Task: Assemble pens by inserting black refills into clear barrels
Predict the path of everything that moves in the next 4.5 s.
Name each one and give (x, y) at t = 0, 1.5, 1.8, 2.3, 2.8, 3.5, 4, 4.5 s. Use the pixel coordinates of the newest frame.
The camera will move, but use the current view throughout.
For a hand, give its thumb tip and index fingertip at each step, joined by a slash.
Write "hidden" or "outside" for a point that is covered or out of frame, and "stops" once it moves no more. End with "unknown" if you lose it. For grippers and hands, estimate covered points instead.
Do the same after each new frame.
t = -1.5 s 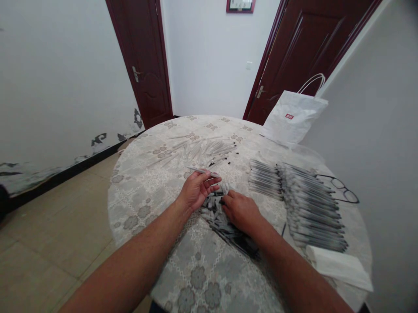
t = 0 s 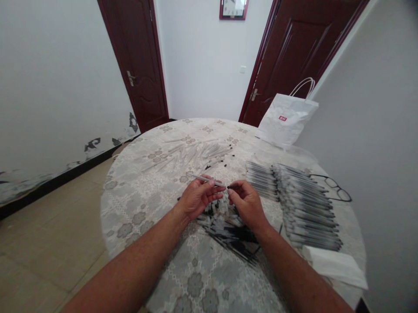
clear pen barrel: (210, 181) (210, 182) (211, 183) (211, 184) (210, 185) (212, 187) (244, 167) (251, 165)
left hand: (215, 183)/(212, 181) (220, 186)/(215, 185) (221, 188)/(216, 186) (220, 187)/(216, 186) (220, 188)/(216, 187) (222, 191)/(219, 190) (225, 194)/(229, 188) (242, 202)/(241, 199)
right hand: (229, 191)/(231, 188) (230, 192)/(229, 191) (232, 191)/(230, 195) (231, 193)/(230, 194) (230, 195)/(230, 196) (230, 195)/(228, 193) (257, 179)/(253, 174) (262, 177)/(258, 174)

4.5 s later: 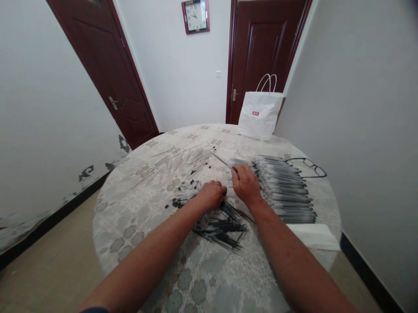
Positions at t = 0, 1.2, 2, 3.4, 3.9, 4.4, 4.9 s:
clear pen barrel: (224, 163) (222, 166) (204, 185) (195, 187) (194, 188) (197, 189) (218, 186)
translucent pen cap: hidden (194, 179) (178, 182) (179, 184) (182, 185) (185, 185) hidden
left hand: (224, 198)/(225, 195) (201, 190)/(202, 184) (179, 186)/(179, 180) (176, 181)/(180, 180) (179, 182)/(182, 182) (183, 182)/(187, 180) (195, 191)/(197, 188)
right hand: (234, 172)/(232, 169) (231, 175)/(229, 173) (214, 190)/(212, 187) (210, 194)/(208, 190) (207, 195)/(205, 193) (206, 192)/(207, 197) (223, 189)/(223, 189)

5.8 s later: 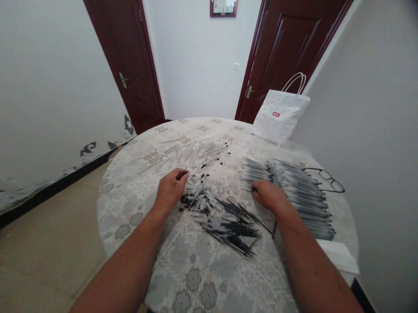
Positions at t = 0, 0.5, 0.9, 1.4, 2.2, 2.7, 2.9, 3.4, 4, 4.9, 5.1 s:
clear pen barrel: hidden hidden hidden hidden hidden hidden hidden (199, 184) (205, 201) stops
black pen refill: hidden hidden hidden hidden hidden hidden (237, 186) (241, 174) (249, 175) (253, 171) (247, 173)
left hand: (188, 176)/(189, 174) (191, 183)/(193, 181) (198, 186)/(200, 183) (220, 185)/(221, 181) (205, 169)/(205, 166) (208, 162)/(208, 161) (207, 162)/(207, 160) (205, 182)/(207, 182) (213, 197)/(213, 198) stops
right hand: (256, 193)/(254, 192) (246, 192)/(246, 193) (238, 204)/(240, 203) (237, 203)/(239, 203) (237, 203)/(237, 200) (237, 197)/(235, 196) (237, 190)/(235, 189) (243, 179)/(240, 170) (254, 171)/(261, 161) (259, 168)/(267, 163) (255, 169)/(263, 163)

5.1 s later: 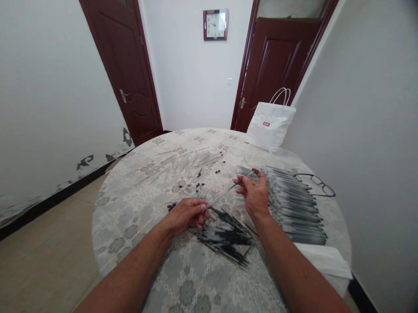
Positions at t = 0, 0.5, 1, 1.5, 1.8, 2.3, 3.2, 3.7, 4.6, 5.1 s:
clear pen barrel: (201, 209) (199, 205) (189, 192) (185, 190) (180, 188) (176, 188) (195, 194) (194, 195) (196, 195) (198, 198)
black pen refill: (240, 182) (228, 188) (208, 199) hidden hidden hidden hidden hidden hidden hidden
small black pen tip: hidden hidden hidden hidden (208, 184) (206, 182) (211, 197) (211, 198) (214, 200) (215, 201)
left hand: (207, 207)/(209, 207) (207, 204)/(207, 201) (195, 194)/(196, 191) (193, 190)/(196, 193) (182, 185)/(185, 189) (182, 185)/(184, 188) (200, 195)/(200, 193) (201, 196)/(201, 194) (204, 198)/(203, 196) (205, 198)/(204, 196)
right hand: (247, 177)/(254, 171) (240, 180)/(244, 176) (218, 203)/(219, 201) (215, 201)/(215, 202) (211, 188)/(207, 185) (206, 183)/(206, 183) (214, 202)/(214, 199) (214, 202)/(214, 199) (216, 203)/(217, 197) (218, 201)/(217, 202)

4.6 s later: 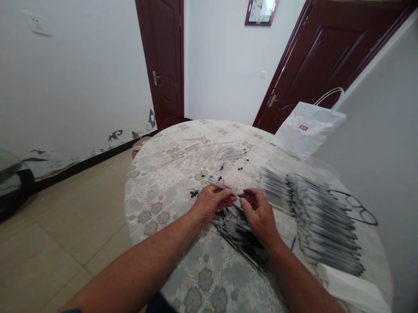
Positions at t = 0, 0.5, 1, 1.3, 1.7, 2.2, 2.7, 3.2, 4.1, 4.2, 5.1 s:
clear pen barrel: (223, 187) (225, 190) (225, 189) (224, 191) (224, 190) (226, 189) (247, 185) (269, 177) (250, 187) (249, 188) (235, 186)
translucent pen cap: hidden hidden hidden hidden hidden hidden hidden hidden (229, 182) (229, 182) (221, 173)
left hand: (232, 192)/(230, 190) (234, 192)/(231, 190) (235, 193)/(232, 191) (235, 194)/(233, 193) (235, 194)/(233, 193) (238, 193)/(235, 192) (256, 189)/(252, 192) (242, 187)/(241, 183) (229, 184)/(227, 180) (229, 184)/(227, 180) (222, 175)/(220, 172)
right hand: (244, 199)/(244, 194) (246, 198)/(244, 199) (244, 199)/(242, 200) (244, 199)/(243, 211) (243, 200)/(243, 209) (246, 199)/(245, 208) (259, 194)/(256, 194) (276, 188)/(274, 187) (267, 192)/(261, 188) (267, 193)/(261, 188) (248, 200)/(243, 194)

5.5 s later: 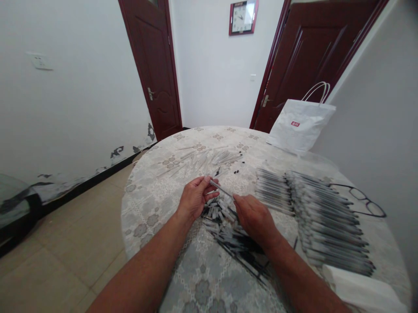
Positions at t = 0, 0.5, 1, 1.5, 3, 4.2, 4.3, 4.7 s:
clear pen barrel: (223, 190) (224, 194) (222, 202) (225, 205) (270, 193) hidden hidden hidden
left hand: (210, 178)/(212, 180) (212, 179)/(215, 181) (229, 194)/(228, 184) (232, 198)/(231, 189) (215, 186)/(216, 183) (212, 189)/(217, 186) stops
right hand: (239, 205)/(232, 198) (234, 206)/(231, 206) (240, 205)/(232, 200) (238, 203)/(233, 198) (274, 195)/(272, 195) (254, 218)/(256, 220) (258, 219)/(258, 220) (276, 212)/(276, 213)

